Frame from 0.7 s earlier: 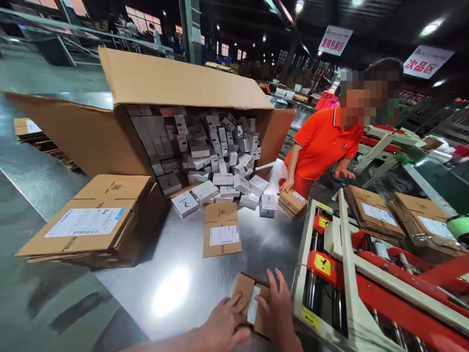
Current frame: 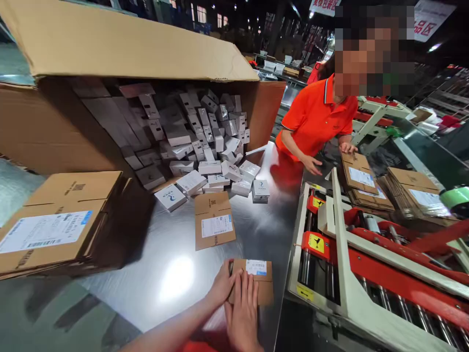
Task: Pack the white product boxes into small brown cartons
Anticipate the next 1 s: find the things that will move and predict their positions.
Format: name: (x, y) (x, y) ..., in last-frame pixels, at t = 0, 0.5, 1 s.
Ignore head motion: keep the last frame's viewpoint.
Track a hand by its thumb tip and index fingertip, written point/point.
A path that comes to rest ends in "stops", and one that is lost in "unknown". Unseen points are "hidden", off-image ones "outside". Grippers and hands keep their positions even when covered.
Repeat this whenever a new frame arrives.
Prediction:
small folded brown carton with label: (252, 282) (272, 225) hidden
right hand: (231, 298)/(236, 275) (259, 234)/(261, 220) (280, 224)/(279, 212)

